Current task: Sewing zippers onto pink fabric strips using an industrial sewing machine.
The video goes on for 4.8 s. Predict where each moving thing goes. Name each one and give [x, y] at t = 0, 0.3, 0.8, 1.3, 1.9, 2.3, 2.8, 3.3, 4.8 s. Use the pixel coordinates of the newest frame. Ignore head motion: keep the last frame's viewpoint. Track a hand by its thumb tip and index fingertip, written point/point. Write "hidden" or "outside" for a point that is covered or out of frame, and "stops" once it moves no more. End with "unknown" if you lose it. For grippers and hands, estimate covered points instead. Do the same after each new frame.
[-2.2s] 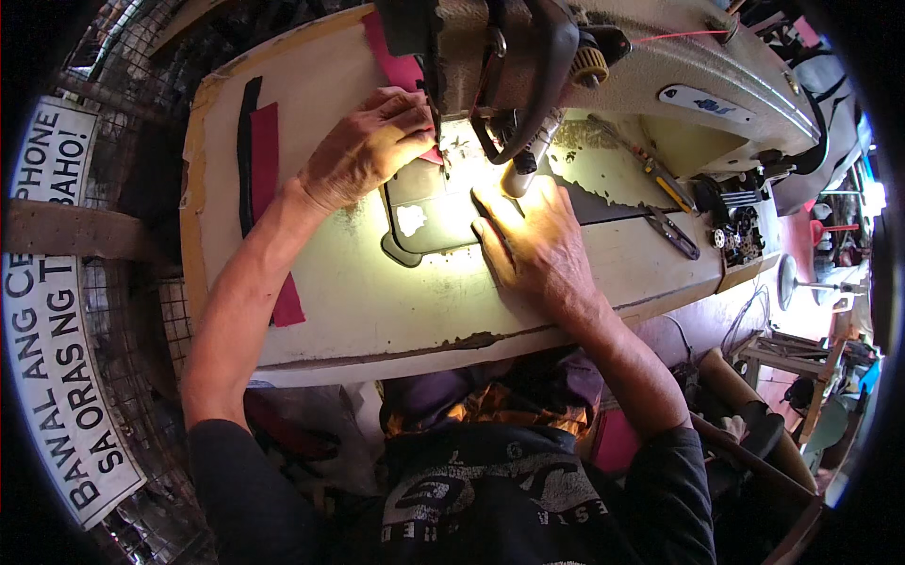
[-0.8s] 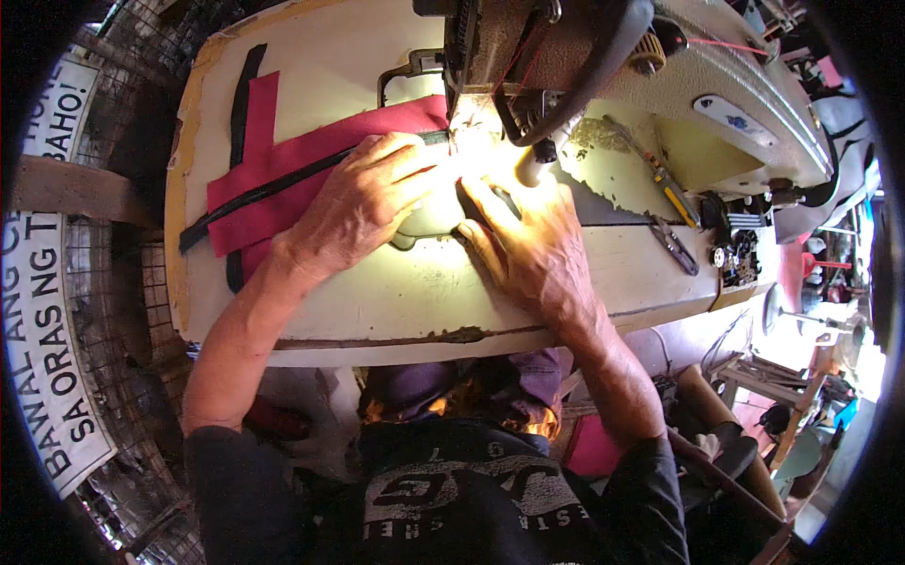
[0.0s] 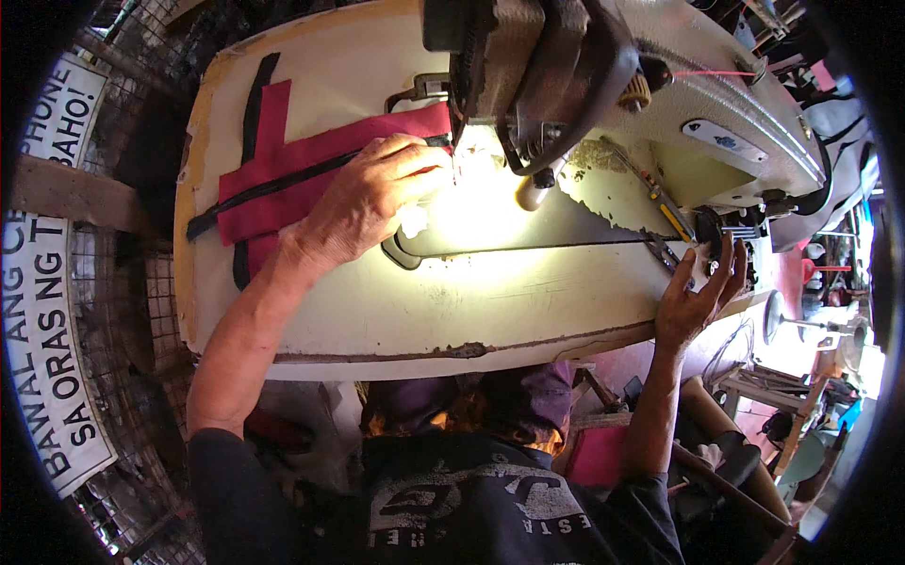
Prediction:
black zipper panel with two pink strips: [311, 172] [314, 168] [310, 168] [311, 169] [328, 91] [368, 112] stops
black zipper with pink fabric strip: [266, 124] [266, 124] [266, 124] [266, 124] [266, 124] [233, 221] [389, 289] [365, 257] [364, 262]
left hand: [430, 206]/[449, 176] [424, 201]/[448, 177] [422, 185]/[454, 161] [414, 177]/[431, 154] [281, 52]/[298, 18] [261, 212]/[243, 178] [396, 298]/[446, 275] [245, 322]/[241, 289] [195, 395]/[198, 388]
right hand: [694, 252]/[730, 231] [691, 245]/[735, 229] [696, 250]/[723, 232] [698, 247]/[742, 233] [697, 251]/[728, 232] [694, 247]/[721, 229] [484, 317]/[476, 280] [472, 293]/[464, 259] [484, 302]/[467, 266]

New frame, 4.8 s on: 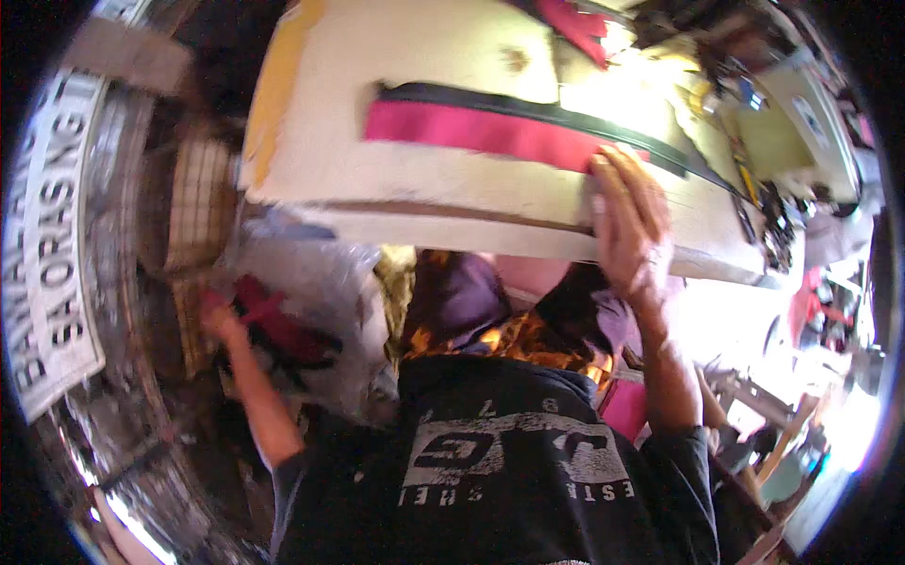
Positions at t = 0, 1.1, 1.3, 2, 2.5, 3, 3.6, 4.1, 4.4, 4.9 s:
black zipper with pink fabric strip: [509, 127] [586, 131] [589, 133] [562, 139] [569, 138] [571, 135] [566, 134] [559, 132] [553, 109] [549, 100]
plain pink fabric strip: [212, 304] [554, 82] [561, 82] [516, 90] [518, 89] [519, 87] [519, 90] [514, 88] [507, 67] [506, 58]
left hand: [209, 294]/[213, 286] [530, 126]/[576, 116] [543, 127]/[579, 114] [584, 150]/[616, 135] [583, 151]/[611, 132] [585, 155]/[608, 131] [589, 163]/[609, 137] [585, 162]/[607, 137] [575, 144]/[599, 116] [574, 131]/[600, 108]
right hand: [606, 199]/[603, 159] [643, 161]/[644, 136] [633, 168]/[630, 138] [632, 174]/[638, 158] [632, 176]/[639, 157] [631, 177]/[638, 157] [628, 201]/[629, 162] [622, 196]/[625, 157] [606, 183]/[613, 143] [601, 180]/[612, 134]

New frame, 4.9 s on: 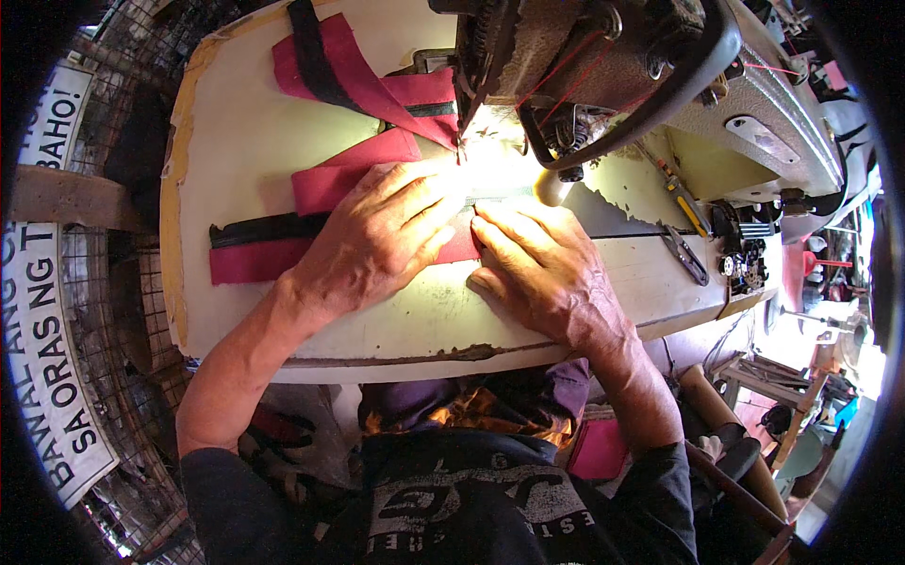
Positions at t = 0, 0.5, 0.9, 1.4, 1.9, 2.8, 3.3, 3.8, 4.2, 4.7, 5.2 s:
black zipper with pink fabric strip: [368, 240] [368, 229] [365, 219] [363, 211] [365, 195] [353, 196] [347, 200] [488, 290] [493, 287] [497, 283] [499, 280]
plain pink fabric strip: [339, 179] [338, 168] [339, 154] [339, 152] [341, 141] [335, 137] [339, 135] [438, 228] [437, 251] [449, 264] [451, 262]
black sewing machine handwheel: [834, 189] [834, 189] [834, 189] [833, 172] [835, 170] [838, 182] [830, 170] [837, 187] stops
left hand: [437, 234]/[462, 198] [429, 225]/[463, 189] [428, 214]/[459, 178] [436, 212]/[456, 178] [437, 199]/[453, 166] [442, 191]/[452, 152] [433, 188]/[449, 150] [485, 324]/[458, 263] [416, 319]/[443, 261] [430, 314]/[447, 280] [433, 322]/[450, 283]
right hand: [482, 279]/[480, 226] [493, 272]/[497, 222] [761, 247]/[773, 219] [812, 102]/[819, 90] [823, 117]/[817, 89] [840, 190]/[849, 173] [835, 188]/[820, 178] [558, 294]/[555, 272] [475, 342]/[488, 304] [478, 343]/[493, 301] [480, 343]/[479, 291]

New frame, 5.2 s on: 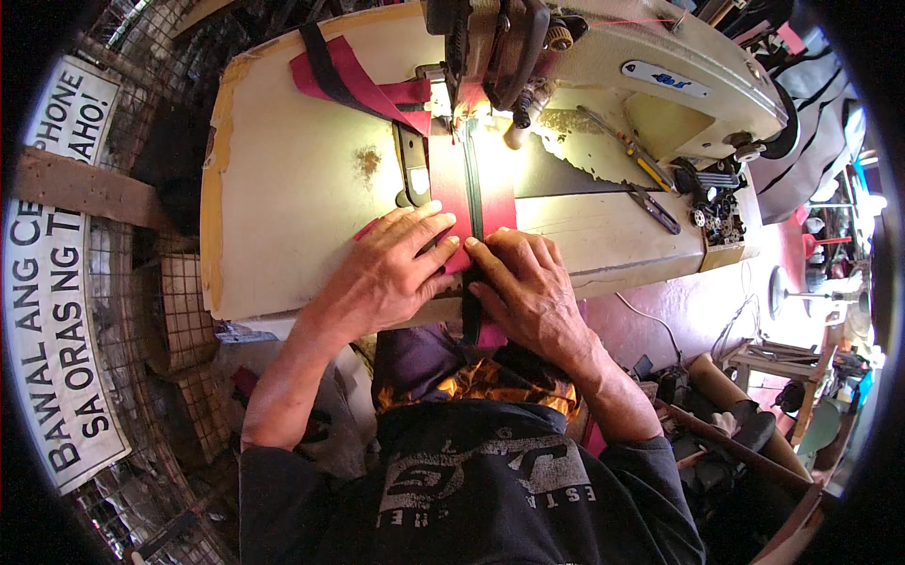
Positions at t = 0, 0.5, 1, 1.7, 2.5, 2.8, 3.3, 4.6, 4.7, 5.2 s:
black zipper panel with two pink strips: [356, 89] [356, 89] [356, 89] [356, 89] [316, 60] [287, 165] [293, 226] [358, 429] [367, 447] [536, 387]
black zipper with pink fabric strip: [489, 220] [490, 220] [490, 205] [490, 194] [494, 220] stops
left hand: [441, 271]/[453, 236] [445, 199]/[451, 165] [455, 196]/[456, 160] [461, 211]/[460, 176] [389, 94]/[398, 76] [360, 134]/[360, 120] [382, 155]/[376, 136] [342, 380]/[337, 355] [387, 424]/[389, 400] [462, 358]/[481, 349]
right hand: [482, 291]/[477, 239] [483, 296]/[470, 247] [499, 277]/[479, 229] [495, 251]/[476, 210] [626, 219]/[633, 184] [647, 211]/[649, 194] [448, 136]/[456, 122] [427, 402]/[407, 344] [421, 430]/[416, 393] [567, 418]/[576, 402]

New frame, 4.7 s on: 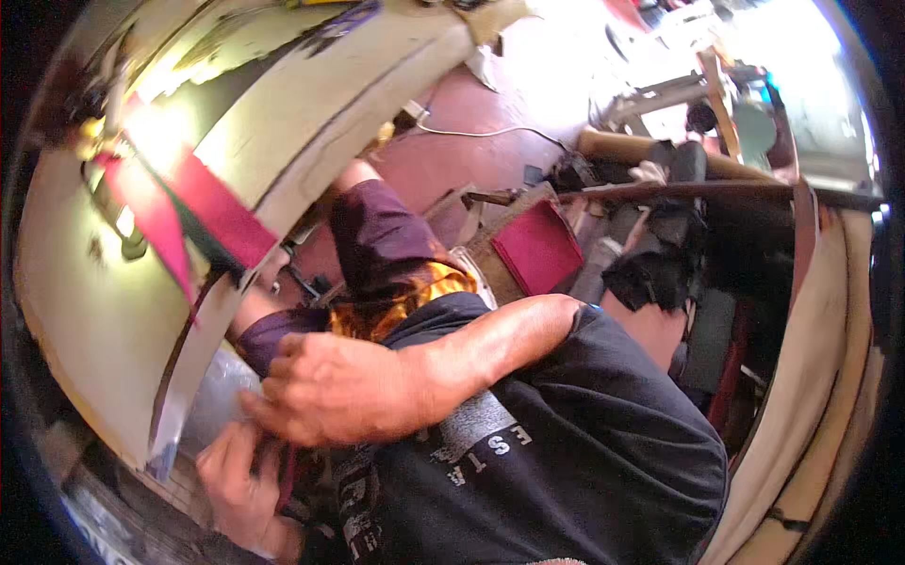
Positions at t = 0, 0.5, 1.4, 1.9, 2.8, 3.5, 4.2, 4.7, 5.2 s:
black zipper panel with two pink strips: [287, 473] [364, 291] [675, 236] stops
black zipper with pink fabric strip: [205, 198] [205, 198] [205, 198] [205, 198] [192, 180] [194, 180] [186, 179] [181, 169] [170, 159]
plain pink fabric strip: [156, 219] [156, 219] [156, 219] [156, 219] [162, 209] [165, 209] [161, 208] [156, 198] [147, 189]
left hand: [277, 442]/[258, 421] [309, 318]/[315, 296] [364, 300]/[373, 258] [239, 334]/[221, 310] [210, 277]/[196, 227] [216, 278]/[201, 227] [189, 217]/[171, 190] [211, 236]/[178, 197] [198, 229]/[169, 194]
right hand: [305, 423]/[269, 396] [458, 287]/[451, 266] [708, 267]/[714, 253] [424, 166]/[390, 150] [271, 260]/[221, 234] [272, 255]/[227, 233] [280, 259]/[224, 245] [293, 265]/[229, 244] [271, 248]/[212, 230]

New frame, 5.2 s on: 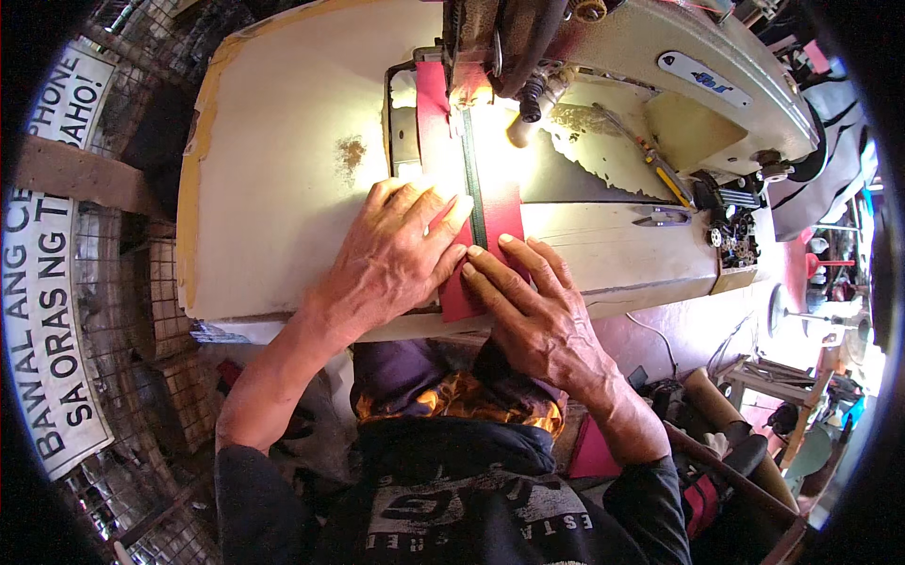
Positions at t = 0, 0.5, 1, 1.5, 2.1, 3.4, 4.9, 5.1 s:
black zipper with pink fabric strip: [491, 177] [483, 144] [481, 131] [479, 115] [480, 114] [476, 111] [456, 64] [455, 68]
plain pink fabric strip: [447, 169] [438, 139] [435, 121] [434, 104] [434, 102] [434, 101] [429, 59] [431, 59]
left hand: [459, 250]/[466, 201] [451, 215]/[459, 173] [445, 207]/[459, 171] [437, 196]/[456, 160] [451, 223]/[461, 200] [428, 231]/[463, 207] [423, 176]/[450, 150] [421, 182]/[449, 153]
right hand: [498, 323]/[474, 268] [482, 284]/[467, 230] [487, 248]/[467, 207] [477, 226]/[464, 179] [497, 233]/[495, 208] [483, 254]/[476, 214] [466, 204]/[465, 152] [585, 235]/[579, 181]

